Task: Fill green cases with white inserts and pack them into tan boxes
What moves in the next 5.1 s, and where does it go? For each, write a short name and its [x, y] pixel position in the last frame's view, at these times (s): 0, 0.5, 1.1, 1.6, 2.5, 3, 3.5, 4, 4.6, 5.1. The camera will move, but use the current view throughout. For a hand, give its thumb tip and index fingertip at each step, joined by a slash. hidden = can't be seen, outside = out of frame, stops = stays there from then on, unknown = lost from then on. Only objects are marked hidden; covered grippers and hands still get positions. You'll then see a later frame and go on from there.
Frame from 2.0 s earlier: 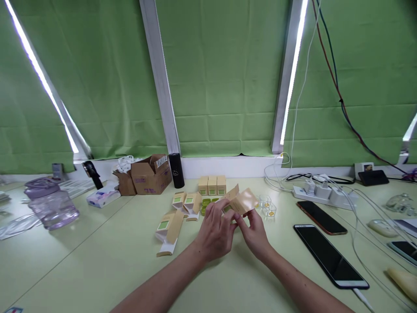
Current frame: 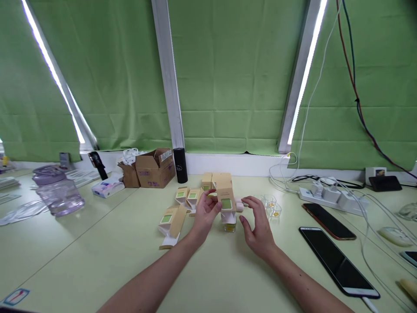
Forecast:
tan cardboard box with green label: [225, 200] [230, 203] [233, 203] [231, 204] [231, 206] [232, 206] [234, 205] [236, 204] [232, 204] [231, 204]
left hand: [222, 201]/[216, 190] [226, 202]/[220, 197] [231, 215]/[228, 198] [229, 212]/[227, 199] [229, 211]/[228, 201] [229, 213]/[229, 203] [233, 216]/[231, 200] [241, 228]/[232, 196] [232, 215]/[227, 198] [230, 213]/[225, 199]

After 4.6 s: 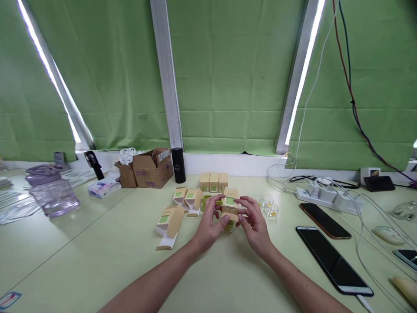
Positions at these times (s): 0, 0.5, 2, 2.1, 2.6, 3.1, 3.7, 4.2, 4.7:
tan cardboard box with green label: [230, 204] [229, 204] [229, 203] [229, 203] [229, 203] [228, 202] [225, 196] [208, 199] [220, 211]
clear case with green lid: [228, 226] [228, 226] [228, 226] [228, 226] [228, 226] [228, 226] [228, 226] [227, 223] [238, 215]
left hand: [229, 215]/[225, 198] [228, 213]/[223, 199] [229, 214]/[228, 199] [230, 214]/[228, 200] [230, 212]/[227, 201] [229, 212]/[227, 200] [224, 207]/[219, 193] [215, 199]/[206, 194] [222, 212]/[216, 200]
right hand: [240, 214]/[235, 202] [239, 217]/[234, 204] [236, 216]/[234, 204] [237, 215]/[234, 204] [238, 214]/[233, 206] [237, 214]/[233, 204] [233, 223]/[229, 203] [232, 227]/[223, 215] [243, 220]/[238, 211]

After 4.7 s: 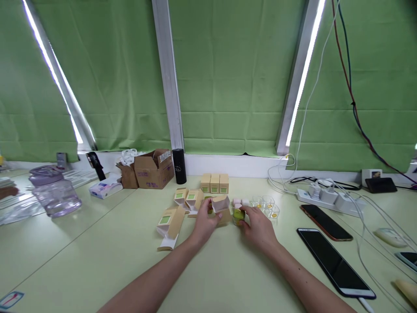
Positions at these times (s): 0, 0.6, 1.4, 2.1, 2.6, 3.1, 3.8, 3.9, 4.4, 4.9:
tan cardboard box with green label: [221, 212] [227, 219] [226, 222] [233, 229] stops
clear case with green lid: [238, 217] [241, 216] [245, 207] [236, 209] [234, 215] [232, 219] [231, 222] stops
left hand: [222, 213]/[217, 200] [223, 212]/[222, 210] [222, 212]/[223, 200] [225, 219]/[230, 203] [223, 222]/[230, 205] [221, 221]/[229, 204] [222, 222]/[231, 205] [222, 222]/[231, 205] [223, 222]/[231, 205] [223, 214]/[228, 206]
right hand: [244, 221]/[239, 212] [246, 223]/[242, 213] [249, 212]/[247, 203] [242, 215]/[239, 202] [241, 220]/[236, 209] [238, 224]/[234, 218] [235, 215]/[232, 219] [235, 216]/[232, 219] [236, 215]/[233, 219] [248, 213]/[243, 208]

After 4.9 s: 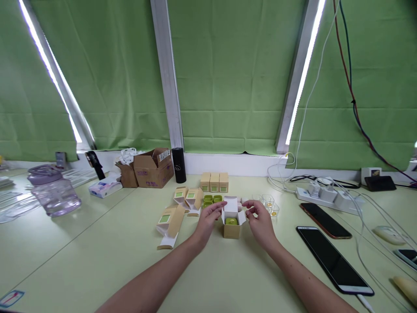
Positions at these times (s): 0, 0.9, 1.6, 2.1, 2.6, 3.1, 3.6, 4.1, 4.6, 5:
left hand: [222, 213]/[228, 204] [233, 216]/[227, 205] [233, 217]/[227, 206] [234, 217]/[227, 205] [233, 216]/[224, 204] [231, 217]/[226, 208] [232, 217]/[227, 214] [230, 218]/[227, 214] [229, 211]/[227, 211] [230, 214]/[228, 210]
right hand: [247, 211]/[243, 206] [245, 215]/[243, 204] [238, 213]/[240, 205] [235, 214]/[238, 206] [235, 215]/[238, 206] [235, 214]/[237, 206] [236, 216]/[238, 206] [238, 218]/[236, 213] [239, 223]/[235, 221] [239, 224]/[236, 224]

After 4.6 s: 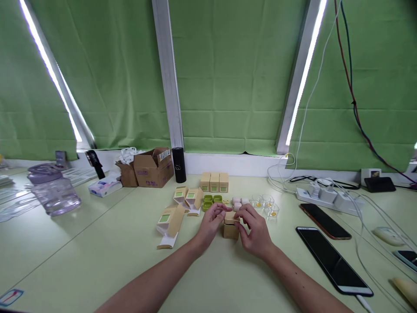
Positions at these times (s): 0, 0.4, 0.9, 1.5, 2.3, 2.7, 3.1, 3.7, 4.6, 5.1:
tan cardboard box with green label: [231, 226] [231, 226] [231, 226] [231, 225] [233, 222] [234, 221] [234, 220] [239, 184] [234, 183] [232, 182]
left hand: [229, 211]/[227, 211] [230, 215]/[228, 211] [231, 218]/[228, 211] [230, 221]/[229, 211] [221, 210]/[222, 207] [216, 209]/[218, 208] [216, 210]/[218, 208] [217, 214]/[220, 210] [219, 216]/[223, 212] [220, 215]/[223, 213]
right hand: [239, 223]/[235, 221] [239, 224]/[236, 224] [238, 227]/[236, 229] [239, 228]/[235, 228] [245, 221]/[239, 210] [253, 216]/[248, 209] [240, 217]/[239, 208] [242, 188]/[239, 177] [234, 190]/[234, 187] [230, 187]/[232, 183]

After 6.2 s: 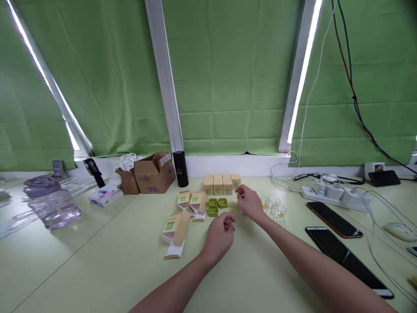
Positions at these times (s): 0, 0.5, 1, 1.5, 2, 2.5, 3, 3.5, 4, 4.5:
green case lid: [212, 211] [212, 211] [212, 211] [218, 213] [236, 214] [242, 212] stops
left hand: [229, 226]/[235, 224] [227, 219]/[229, 223] [211, 214]/[214, 215] [207, 218]/[213, 221] [228, 220]/[232, 225] [230, 217]/[236, 206] [231, 215]/[236, 204] [233, 212]/[232, 205] [233, 211]/[232, 211] [232, 215]/[236, 216]
right hand: [241, 194]/[236, 193] [239, 224]/[238, 227] [239, 227]/[238, 229] [240, 228]/[237, 227] [241, 223]/[238, 207] [244, 218]/[244, 204] [246, 216]/[244, 204] [243, 219]/[242, 202] [242, 219]/[240, 204] [243, 216]/[242, 205]

